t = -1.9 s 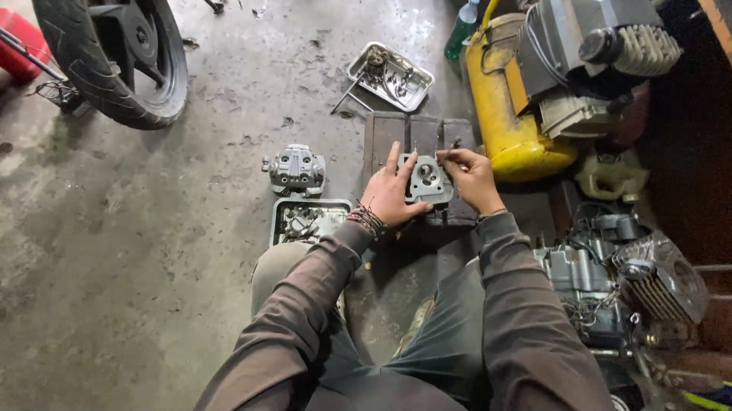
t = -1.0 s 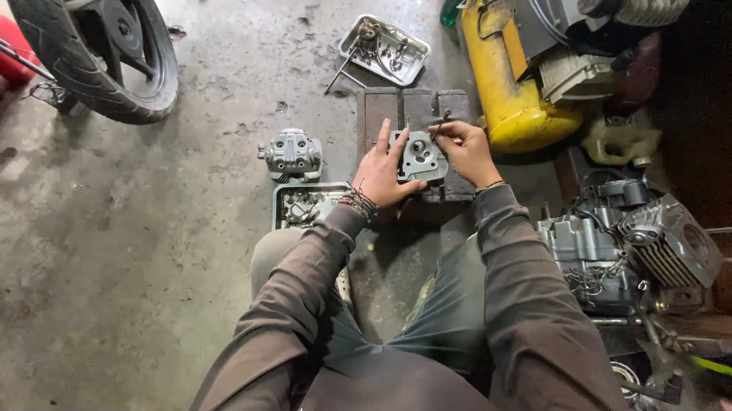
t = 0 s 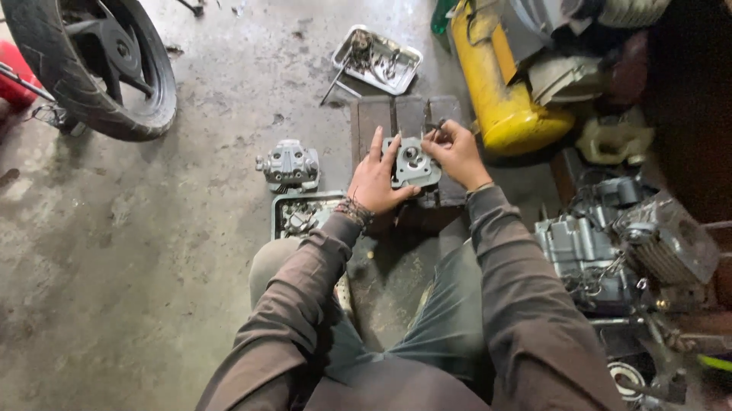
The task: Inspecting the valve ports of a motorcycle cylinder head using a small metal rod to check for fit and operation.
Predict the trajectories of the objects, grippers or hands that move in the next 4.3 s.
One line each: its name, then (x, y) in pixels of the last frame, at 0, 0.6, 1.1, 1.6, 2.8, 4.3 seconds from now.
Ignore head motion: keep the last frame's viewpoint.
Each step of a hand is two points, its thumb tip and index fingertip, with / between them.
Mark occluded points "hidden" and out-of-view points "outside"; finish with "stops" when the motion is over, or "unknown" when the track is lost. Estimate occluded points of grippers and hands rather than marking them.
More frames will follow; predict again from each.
left hand: (417, 189)/(398, 134) (418, 188)/(399, 133) (419, 188)/(399, 134) (418, 189)/(399, 134) (423, 181)/(399, 126) (391, 169)/(372, 127)

